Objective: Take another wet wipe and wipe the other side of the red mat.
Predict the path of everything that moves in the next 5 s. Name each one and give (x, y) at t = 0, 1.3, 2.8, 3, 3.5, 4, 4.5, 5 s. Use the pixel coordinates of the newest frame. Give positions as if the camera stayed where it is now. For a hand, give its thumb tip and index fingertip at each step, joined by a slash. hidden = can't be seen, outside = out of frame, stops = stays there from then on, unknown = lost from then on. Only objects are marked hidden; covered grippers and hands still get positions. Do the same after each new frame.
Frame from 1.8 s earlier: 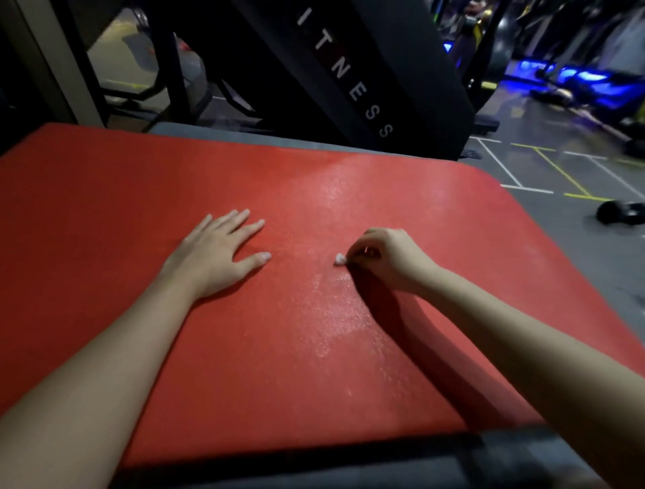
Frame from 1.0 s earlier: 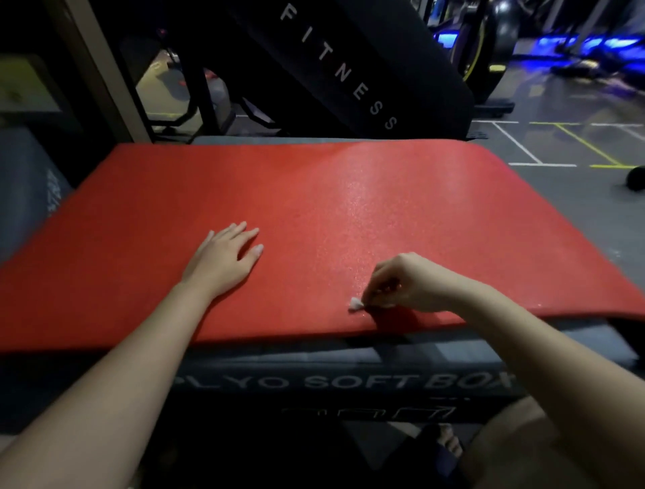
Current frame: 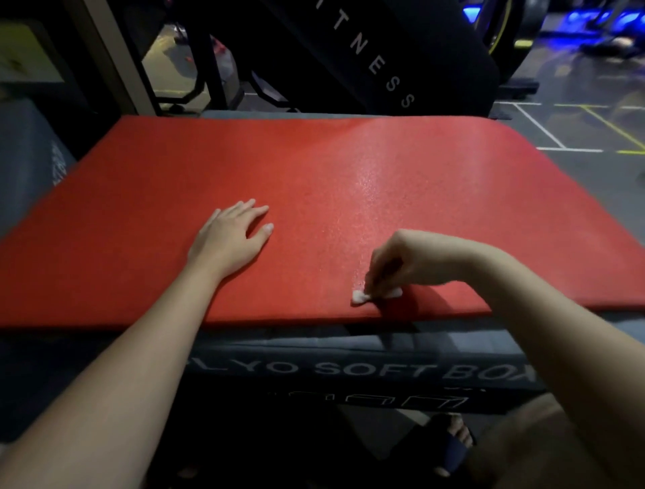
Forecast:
small white wet wipe: (365, 296) (336, 188) (326, 115) (321, 126) (318, 132) (314, 146) (317, 176) (325, 228)
left hand: (269, 224)/(265, 205) (276, 189)/(277, 170) (278, 182)/(279, 162) (277, 183)/(279, 163) (276, 183)/(278, 164) (277, 182)/(279, 163) (276, 184)/(278, 167) (280, 190)/(276, 170)
right hand: (379, 293)/(368, 289) (347, 190)/(343, 187) (322, 115)/(333, 121) (325, 129)/(327, 127) (321, 133)/(324, 134) (318, 145)/(319, 145) (321, 177)/(324, 179) (336, 226)/(330, 225)

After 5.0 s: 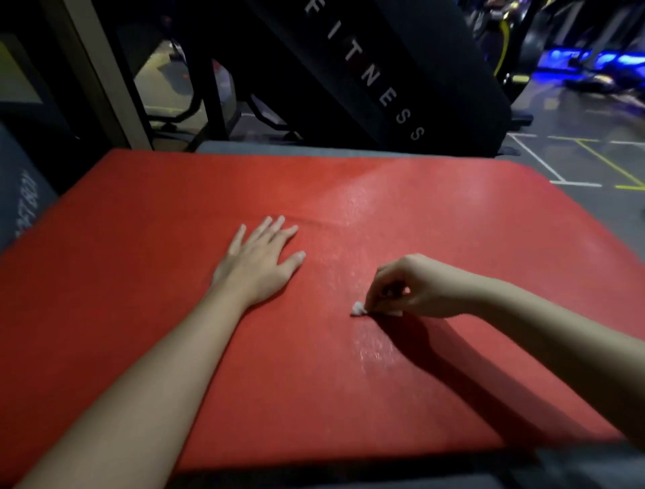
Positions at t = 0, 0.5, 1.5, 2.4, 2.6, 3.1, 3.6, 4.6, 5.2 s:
small white wet wipe: (361, 310) (371, 368) (352, 378) (341, 275) (338, 274) (328, 206) (328, 189) (311, 165) (303, 175)
left hand: (300, 253)/(294, 225) (299, 251)/(292, 223) (246, 283)/(239, 260) (262, 242)/(252, 233) (260, 243)/(269, 219) (259, 241)/(270, 216) stops
right hand: (376, 308)/(368, 306) (390, 366)/(382, 361) (365, 376)/(359, 368) (354, 278)/(351, 274) (348, 276)/(347, 273) (331, 206)/(335, 205) (331, 191)/(337, 193) (310, 164)/(319, 166) (305, 176)/(309, 177)

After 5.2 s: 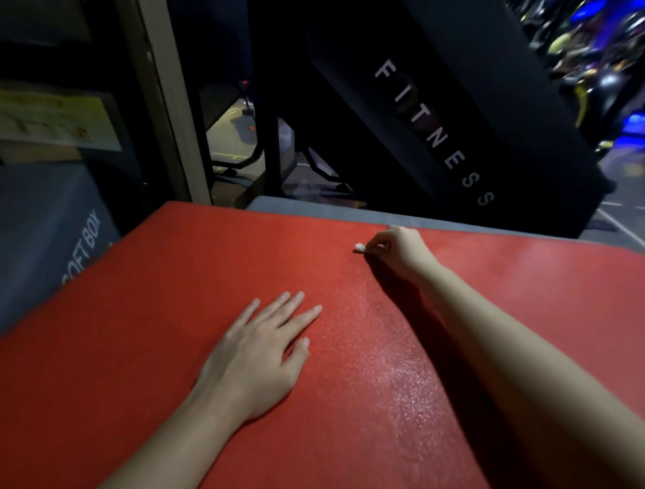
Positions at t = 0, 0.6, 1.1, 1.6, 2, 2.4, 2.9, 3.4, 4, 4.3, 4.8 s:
small white wet wipe: (361, 248) (356, 311) (358, 361) outside outside outside outside (327, 476) (322, 464) (334, 372) (326, 345)
left hand: (305, 338)/(323, 298) (305, 339)/(320, 301) (310, 335)/(312, 296) (305, 348)/(305, 307) (259, 454)/(257, 384) (258, 475)/(251, 400) (257, 469)/(253, 397) (253, 464)/(255, 395) (262, 454)/(260, 398) (267, 322)/(268, 292) (272, 322)/(278, 285)
right hand: (363, 250)/(368, 251) (367, 313)/(364, 309) (359, 367)/(364, 360) outside outside outside outside (344, 483)/(341, 475) (327, 466)/(342, 468) (345, 369)/(344, 367) (331, 349)/(338, 347)

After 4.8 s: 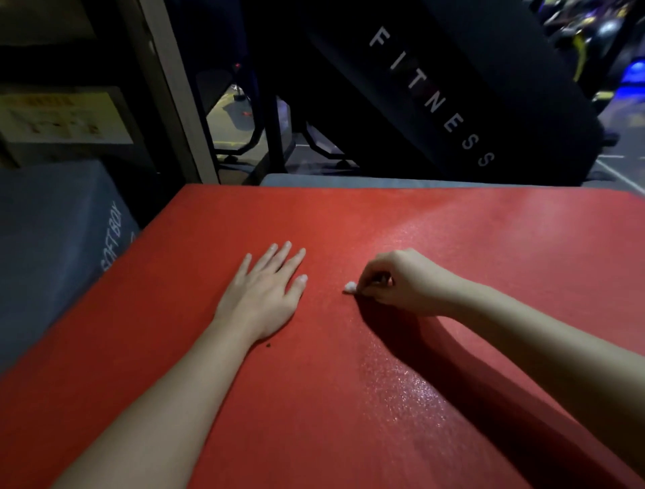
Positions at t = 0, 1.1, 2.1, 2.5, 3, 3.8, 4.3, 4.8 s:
small white wet wipe: (352, 287) (350, 225) (347, 184) (337, 189) (329, 225) (328, 266) (325, 329) (336, 367)
right hand: (357, 288)/(362, 289) (357, 222)/(358, 223) (349, 184)/(354, 188) (339, 188)/(344, 191) (328, 227)/(339, 229) (327, 265)/(336, 265) (329, 331)/(337, 329) (342, 375)/(349, 367)

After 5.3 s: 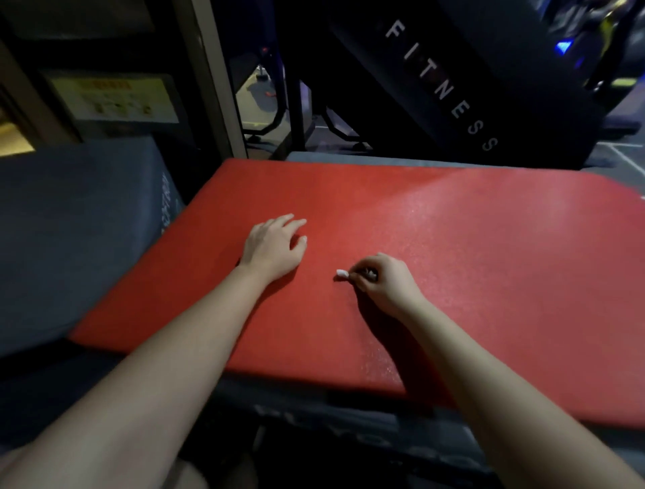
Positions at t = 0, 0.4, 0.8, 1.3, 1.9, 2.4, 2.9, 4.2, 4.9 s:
small white wet wipe: (344, 273) (342, 318) (304, 382) (319, 285) (308, 277) (316, 262) (330, 215) (338, 174) (328, 168)
left hand: (303, 240)/(303, 223) (278, 272)/(277, 253) (273, 273)/(275, 255) (272, 271)/(275, 253) (274, 271)/(275, 252) (276, 251)/(272, 247) (283, 230)/(289, 211) stops
right hand: (347, 275)/(351, 275) (343, 321)/(349, 319) (312, 378)/(316, 373) (326, 288)/(329, 287) (310, 277)/(319, 280) (321, 260)/(326, 261) (332, 215)/(335, 215) (334, 174)/(344, 179) (328, 169)/(334, 170)

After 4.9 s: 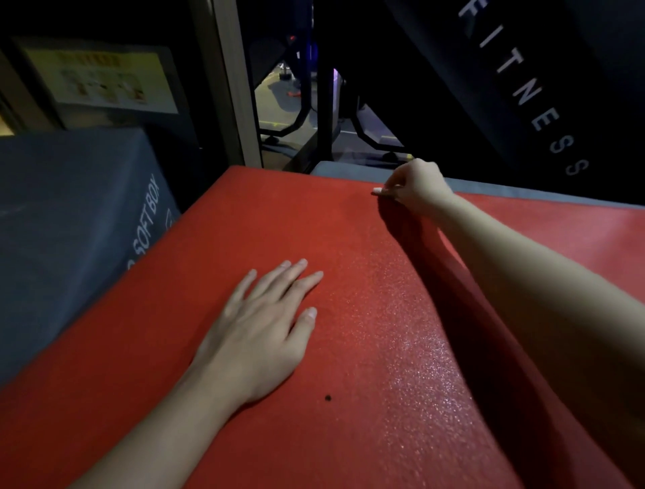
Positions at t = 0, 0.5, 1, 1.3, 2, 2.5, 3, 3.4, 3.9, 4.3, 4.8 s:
small white wet wipe: (379, 191) (354, 262) (334, 421) outside outside outside outside outside outside outside outside
red mat: (443, 328) (443, 328) (443, 328) (443, 328) (443, 328) (499, 330) outside outside stops
left hand: (311, 305)/(321, 263) (311, 303)/(318, 265) (306, 305)/(314, 271) (248, 338)/(254, 296) outside outside unknown
right hand: (380, 192)/(388, 195) (352, 266)/(363, 269) (340, 435)/(350, 423) outside outside outside outside unknown

